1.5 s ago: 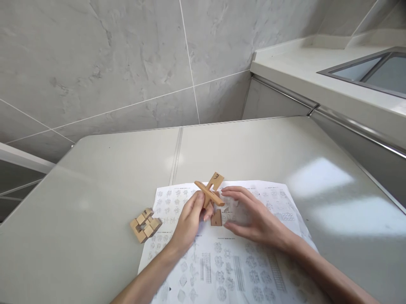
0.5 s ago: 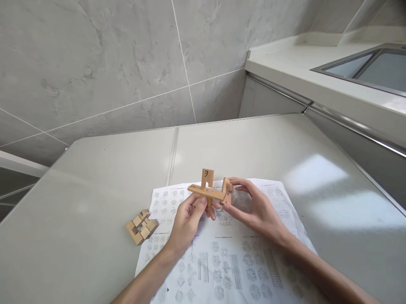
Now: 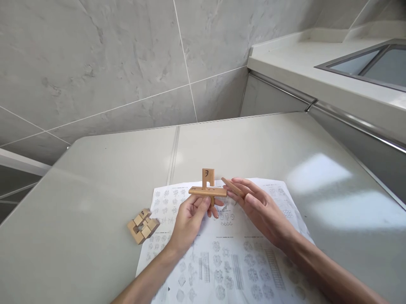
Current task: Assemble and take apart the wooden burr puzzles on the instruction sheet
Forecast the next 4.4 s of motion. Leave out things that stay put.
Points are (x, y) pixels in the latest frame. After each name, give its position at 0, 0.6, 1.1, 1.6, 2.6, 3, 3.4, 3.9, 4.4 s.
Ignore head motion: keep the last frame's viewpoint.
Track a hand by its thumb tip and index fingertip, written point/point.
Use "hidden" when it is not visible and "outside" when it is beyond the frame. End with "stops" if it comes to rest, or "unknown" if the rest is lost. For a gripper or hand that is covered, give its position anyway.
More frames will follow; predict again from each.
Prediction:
flat notched wooden piece marked 3: (208, 185) (210, 186) (223, 196) (227, 195) (260, 170) stops
flat wooden piece with side notch: (208, 192) (207, 193) (221, 203) (225, 201) (262, 173) stops
flat wooden piece with center slot: (233, 187) (228, 197) (226, 210) (230, 207) (255, 175) (257, 173) stops
left hand: (210, 196)/(218, 200) (213, 197)/(217, 199) (222, 212)/(222, 227) (226, 214)/(221, 229) (230, 225)/(233, 229) (230, 225)/(232, 228) (230, 224)/(232, 228) (183, 223)/(187, 220) (156, 227)/(138, 212)
right hand: (243, 194)/(231, 183) (230, 217)/(227, 189) (225, 223)/(223, 194) (228, 220)/(227, 193) (248, 179)/(267, 164) (251, 177)/(267, 164) (253, 174)/(271, 160) (268, 182)/(271, 174) (240, 208)/(232, 210)

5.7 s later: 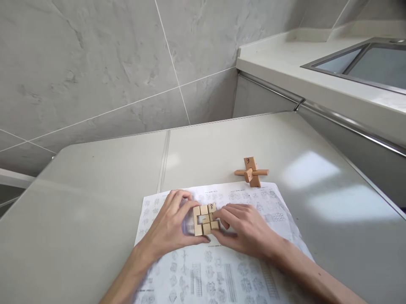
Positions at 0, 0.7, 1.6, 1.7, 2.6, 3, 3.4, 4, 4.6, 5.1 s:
notched wooden block marked 1: (198, 221) (197, 217) (205, 225) (205, 226) (204, 225) (197, 214) (195, 211) (195, 211) (207, 228) (212, 233)
notched wooden block marked 2: (206, 220) (207, 225) (207, 225) (207, 225) (207, 225) (207, 225) (208, 228) (212, 217) (215, 222) (211, 236)
notched wooden block marked 3: (214, 216) (209, 206) (204, 217) (204, 216) (202, 214) (195, 206) (193, 203) (193, 203) (203, 220) (210, 225)
left hand: (209, 240)/(202, 208) (206, 230)/(199, 199) (217, 248)/(208, 207) (217, 249)/(209, 208) (216, 245)/(207, 207) (208, 230)/(200, 201) (206, 226)/(196, 197) (206, 226)/(195, 196) (218, 253)/(209, 209) (224, 259)/(216, 215)
right hand: (217, 226)/(219, 227) (219, 215)/(214, 213) (216, 216)/(214, 216) (216, 216)/(215, 216) (214, 215)/(213, 210) (215, 220)/(214, 212) (212, 234)/(205, 229) (212, 227)/(215, 220) (216, 223)/(218, 214) (210, 237)/(214, 221)

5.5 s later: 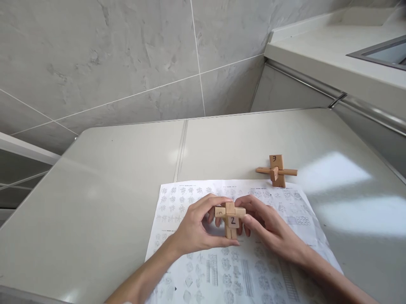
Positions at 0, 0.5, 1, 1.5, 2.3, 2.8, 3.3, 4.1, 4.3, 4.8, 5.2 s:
notched wooden block marked 1: (231, 221) (233, 223) (244, 192) (257, 176) stops
notched wooden block marked 2: (233, 221) (236, 226) (243, 195) (257, 177) stops
notched wooden block marked 3: (230, 212) (228, 220) (244, 190) (257, 175) stops
left hand: (242, 251)/(235, 204) (242, 252)/(239, 207) (236, 225)/(224, 190) (211, 194)/(208, 185) (207, 190)/(206, 188) stops
right hand: (239, 215)/(234, 215) (238, 213)/(248, 233) (252, 191)/(250, 215) (258, 181)/(254, 191) (262, 178)/(254, 188) (255, 184)/(254, 192) (254, 185)/(252, 194) stops

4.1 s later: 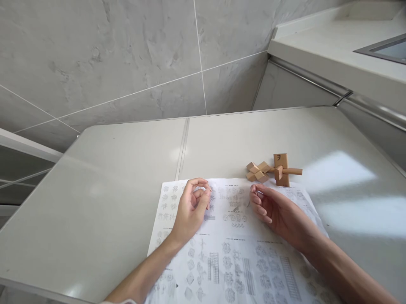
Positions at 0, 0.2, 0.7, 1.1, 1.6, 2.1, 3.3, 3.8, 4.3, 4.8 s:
right hand: (256, 185)/(254, 194) (256, 185)/(254, 195) (255, 185)/(254, 194) (255, 185)/(254, 194) (255, 185)/(254, 194) (256, 185)/(255, 194) (274, 176)/(269, 195) (280, 170)/(276, 186) (281, 168)/(274, 176) (280, 169)/(279, 176)

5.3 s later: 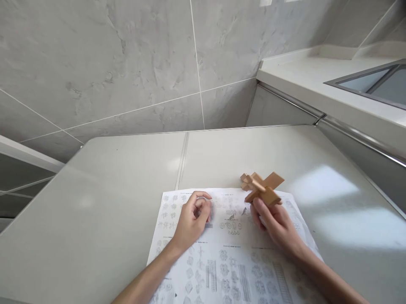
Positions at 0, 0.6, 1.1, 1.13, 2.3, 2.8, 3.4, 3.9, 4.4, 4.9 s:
flat notched wooden piece marked 3: (268, 185) (228, 226) (223, 225) (223, 225) (220, 227) (222, 220) (222, 222) (204, 197) (187, 184) (184, 185)
flat wooden piece with side notch: (266, 193) (229, 230) (228, 227) (228, 227) (230, 230) (231, 224) (227, 206) (233, 195) stops
flat wooden piece with center slot: (258, 185) (227, 220) (230, 223) (230, 223) (232, 226) (234, 220) (235, 212) (239, 202) stops
left hand: (211, 200)/(211, 203) (244, 267)/(231, 200) (243, 259)/(231, 202) (244, 260)/(232, 202) (244, 272)/(232, 200) (242, 263)/(221, 202) (232, 230)/(219, 224) (207, 198)/(209, 203) (185, 187)/(186, 191) (180, 187)/(182, 189)
right hand: (254, 200)/(260, 226) (231, 236)/(242, 251) (238, 215)/(251, 241) (237, 215)/(250, 240) (235, 218)/(242, 240) (237, 219)/(237, 238) (237, 214)/(238, 234) (244, 206)/(241, 223) stops

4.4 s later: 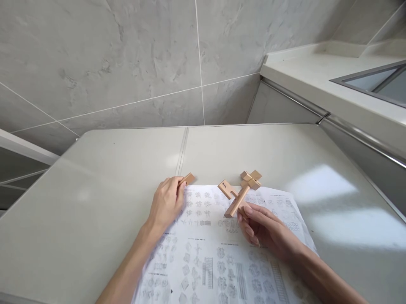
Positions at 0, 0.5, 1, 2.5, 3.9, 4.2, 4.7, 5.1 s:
flat notched wooden piece marked 3: (186, 181) (182, 181) (182, 181) (178, 186) stops
flat wooden piece with side notch: (232, 194) (231, 194) (230, 195) (225, 218) stops
flat wooden piece with center slot: (237, 202) (237, 203) (236, 203) (226, 222) stops
left hand: (183, 183)/(185, 187) (178, 183)/(180, 186) (178, 183)/(180, 184) (214, 202)/(218, 211) stops
right hand: (243, 205)/(240, 222) (243, 206)/(240, 223) (241, 207)/(240, 225) (231, 225)/(242, 242) (237, 224)/(224, 221) stops

